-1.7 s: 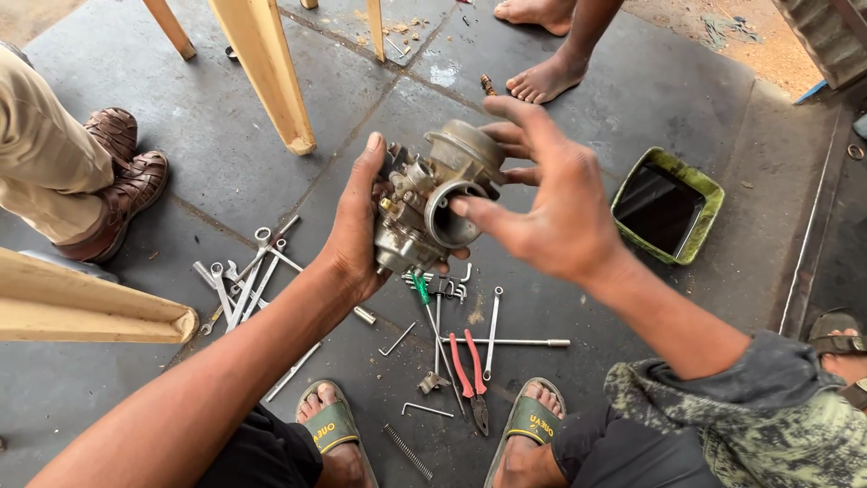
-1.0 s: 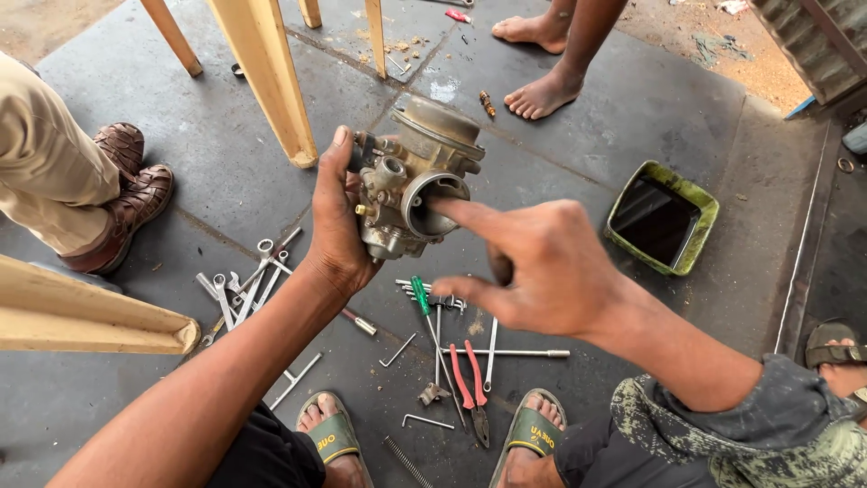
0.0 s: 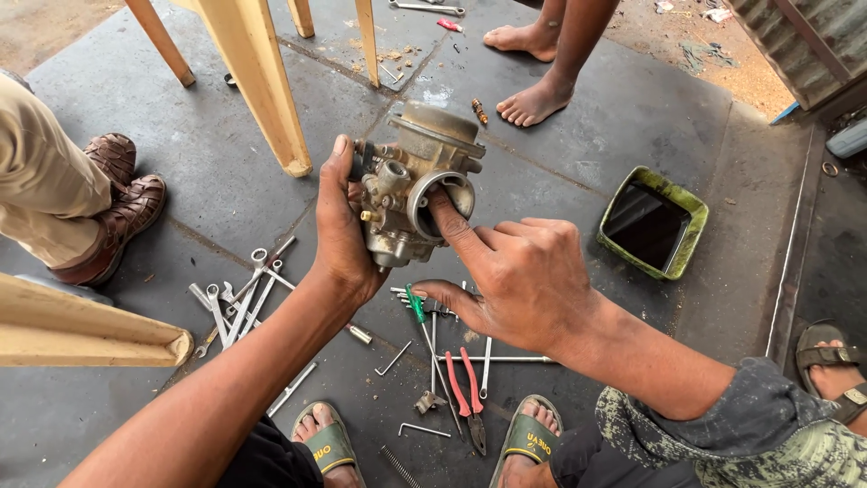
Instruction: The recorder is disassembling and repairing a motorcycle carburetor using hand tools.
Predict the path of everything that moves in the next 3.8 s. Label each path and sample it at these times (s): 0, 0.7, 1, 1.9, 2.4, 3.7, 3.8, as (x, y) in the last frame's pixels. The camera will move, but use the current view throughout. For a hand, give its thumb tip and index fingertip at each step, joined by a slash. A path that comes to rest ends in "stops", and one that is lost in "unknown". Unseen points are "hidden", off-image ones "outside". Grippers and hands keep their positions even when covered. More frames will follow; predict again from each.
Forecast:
metal motorcycle carburetor: (413, 183) (418, 185) (441, 207) (418, 193) stops
left hand: (340, 142)/(410, 154) (344, 139)/(425, 159) (383, 151)/(438, 170) (351, 143)/(406, 166) (346, 141)/(408, 163) stops
right hand: (417, 296)/(436, 195) (450, 209)/(489, 116) (467, 214)/(470, 120) (424, 312)/(437, 221) (423, 297)/(445, 194) (424, 283)/(441, 220) (453, 234)/(480, 183)

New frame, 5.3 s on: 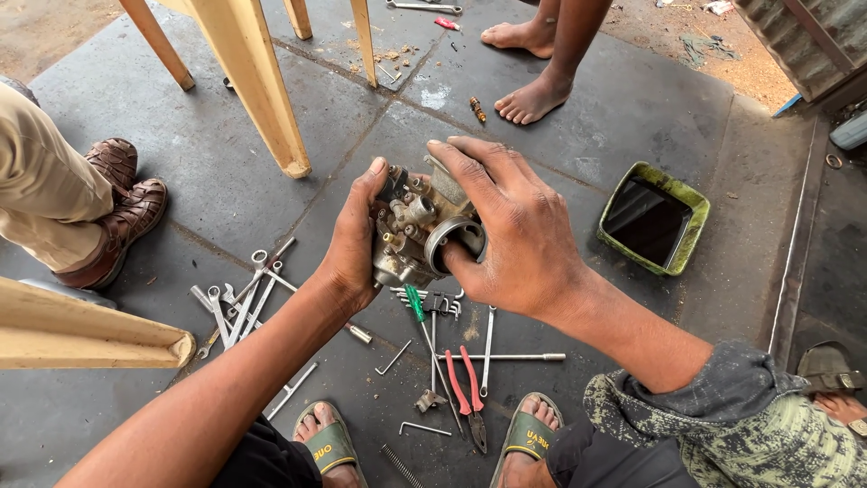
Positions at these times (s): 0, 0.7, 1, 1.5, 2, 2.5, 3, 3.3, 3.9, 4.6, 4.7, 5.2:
metal motorcycle carburetor: (424, 224) (406, 200) (408, 199) (409, 199) (399, 194) (402, 193) (404, 196) (405, 199) (388, 193) (395, 189) (395, 190) (407, 196)
left hand: (375, 161)/(432, 183) (338, 151)/(415, 174) (340, 152)/(398, 161) (336, 151)/(396, 159) (323, 153)/(387, 168) (323, 155)/(381, 162) (324, 158)/(384, 158) (327, 159)/(384, 154) (316, 158)/(357, 165) (316, 153)/(374, 154) (317, 153)/(379, 157) (333, 158)/(389, 160)
right hand: (452, 241)/(435, 143) (444, 287)/(444, 226) (420, 313)/(432, 216) (405, 334)/(429, 219) (418, 311)/(464, 290) (414, 323)/(454, 294) (406, 325)/(451, 291) (400, 339)/(455, 298) (414, 331)/(433, 280) (394, 344)/(446, 298) (396, 323)/(445, 284) (406, 317)/(434, 280)

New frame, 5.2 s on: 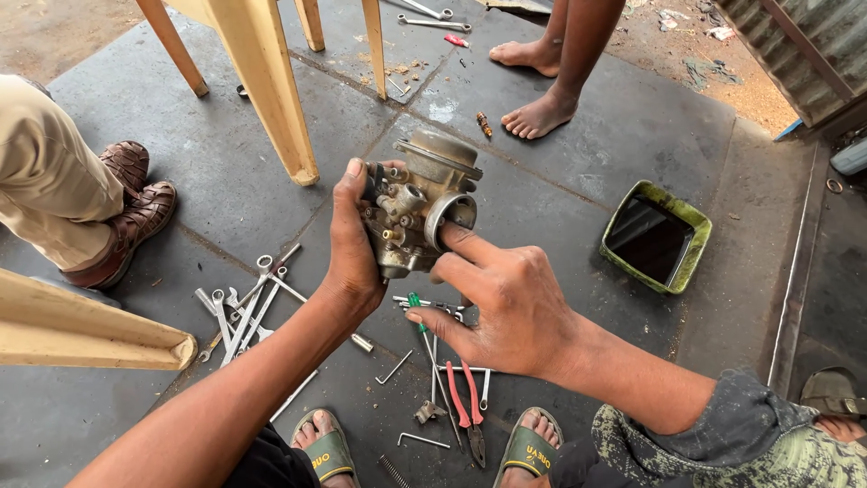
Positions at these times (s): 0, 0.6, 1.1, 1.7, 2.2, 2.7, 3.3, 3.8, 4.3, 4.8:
metal motorcycle carburetor: (419, 203) (417, 200) (424, 203) (424, 202) (420, 195) (401, 181) (431, 187) (427, 201) (410, 237) (408, 233)
left hand: (350, 163)/(403, 168) (346, 160)/(401, 169) (355, 158)/(409, 166) (360, 165)/(403, 179) (352, 152)/(408, 172) (322, 154)/(411, 156) (349, 157)/(416, 157) (368, 157)/(407, 165) (382, 173)/(390, 178) (380, 173)/(385, 175)
right hand: (415, 321)/(444, 286) (422, 315)/(460, 282) (405, 339)/(460, 299) (433, 305)/(461, 294) (443, 288)/(467, 263) (438, 265)/(433, 285) (449, 243)/(434, 249) (487, 220)/(480, 228) (487, 261)/(483, 301) (467, 268)/(481, 272)

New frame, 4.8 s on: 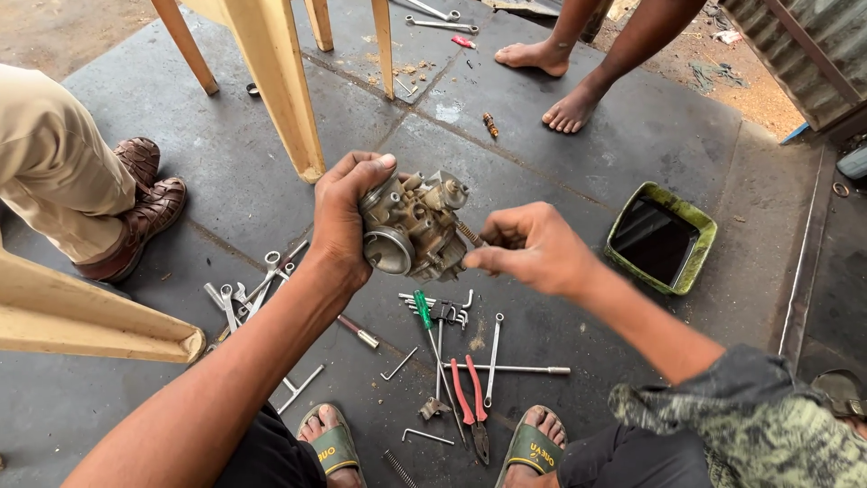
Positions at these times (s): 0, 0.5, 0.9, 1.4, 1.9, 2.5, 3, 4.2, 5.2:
metal motorcycle carburetor: (412, 225) (411, 223) (408, 221) (412, 223) (411, 222) (415, 225) (416, 227) (413, 223) (374, 259)
left hand: (384, 165)/(389, 168) (379, 159)/(388, 161) (374, 156)/(385, 158) (378, 162)/(391, 162) (379, 160)/(388, 160) (387, 163)/(394, 162) (388, 162)/(399, 159) (382, 161)/(391, 157) (376, 200)/(365, 201)
right hand: (470, 260)/(484, 265) (465, 250)/(485, 250) (476, 252)/(491, 264) (481, 247)/(481, 266) (477, 251)/(481, 265) (479, 262)/(483, 272) (488, 262)/(482, 285) (481, 247)/(474, 276) (503, 341)/(510, 342)

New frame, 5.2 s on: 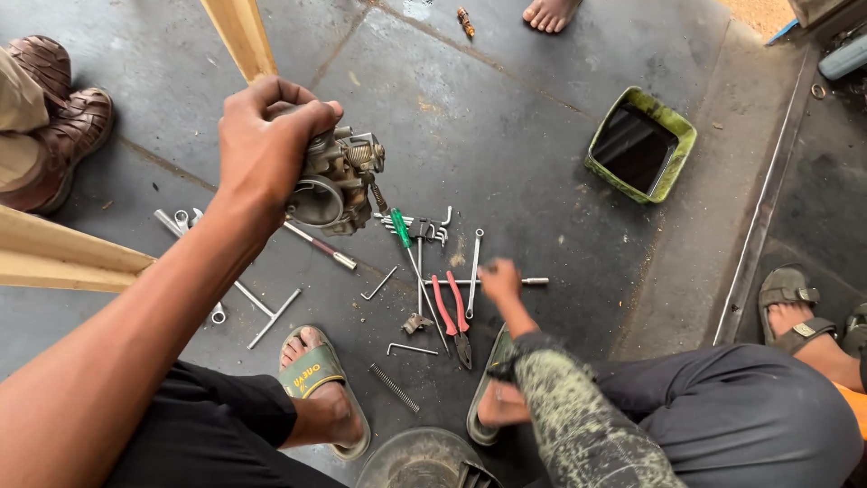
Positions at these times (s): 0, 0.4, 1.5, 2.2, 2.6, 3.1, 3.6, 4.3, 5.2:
metal motorcycle carburetor: (333, 179) (335, 176) (346, 142) (346, 132) (359, 120) (381, 136) (381, 131) (369, 126) (378, 126)
red-handled pliers: (454, 320) (454, 320) (445, 309) (538, 97) (564, 88) (568, 74) (569, 57) (571, 7) (580, 20)
left hand: (329, 108)/(316, 110) (322, 98)/(314, 99) (311, 55)/(311, 67) (305, 46)/(308, 57) (311, 47)/(320, 47) (344, 83)/(345, 59) (349, 82)/(346, 58) (329, 66)/(327, 58) (325, 63)/(335, 48)
right hand: (477, 269)/(484, 270) (469, 295)/(477, 295) (439, 315)/(455, 286) (549, 85)/(550, 58) (606, 63)/outside (608, 38)/outside (606, 28)/outside (568, 22)/outside (575, 16)/outside

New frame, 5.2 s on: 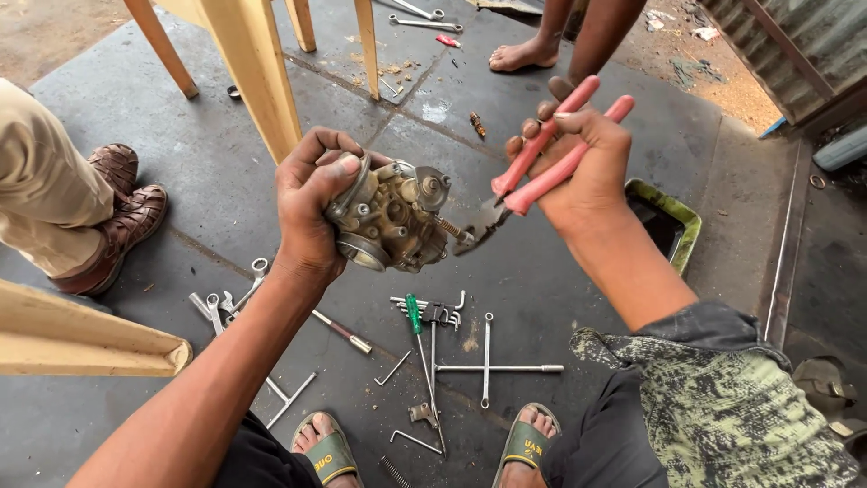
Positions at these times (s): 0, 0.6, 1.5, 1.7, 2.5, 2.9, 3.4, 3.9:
metal motorcycle carburetor: (387, 214) (382, 208) (392, 215) (391, 194) (388, 189) (359, 200) (373, 215) (377, 225)
red-handled pliers: (539, 168) (549, 161) (545, 158) (458, 277) (469, 263) (535, 224) (448, 434) (416, 458)
left hand: (345, 164)/(354, 150) (345, 158)/(349, 152) (361, 165)/(364, 158) (333, 148)/(343, 158) (332, 146)/(339, 160) (313, 149)/(315, 148) (334, 160)/(340, 159) (338, 161)/(348, 160)
right hand: (563, 122)/(561, 82) (581, 119)/(604, 51) (565, 127)/(566, 79) (484, 204)/(547, 105) (464, 218)/(507, 182) (543, 192)/(552, 156) (417, 426)/(427, 403) (455, 252)/(439, 265)

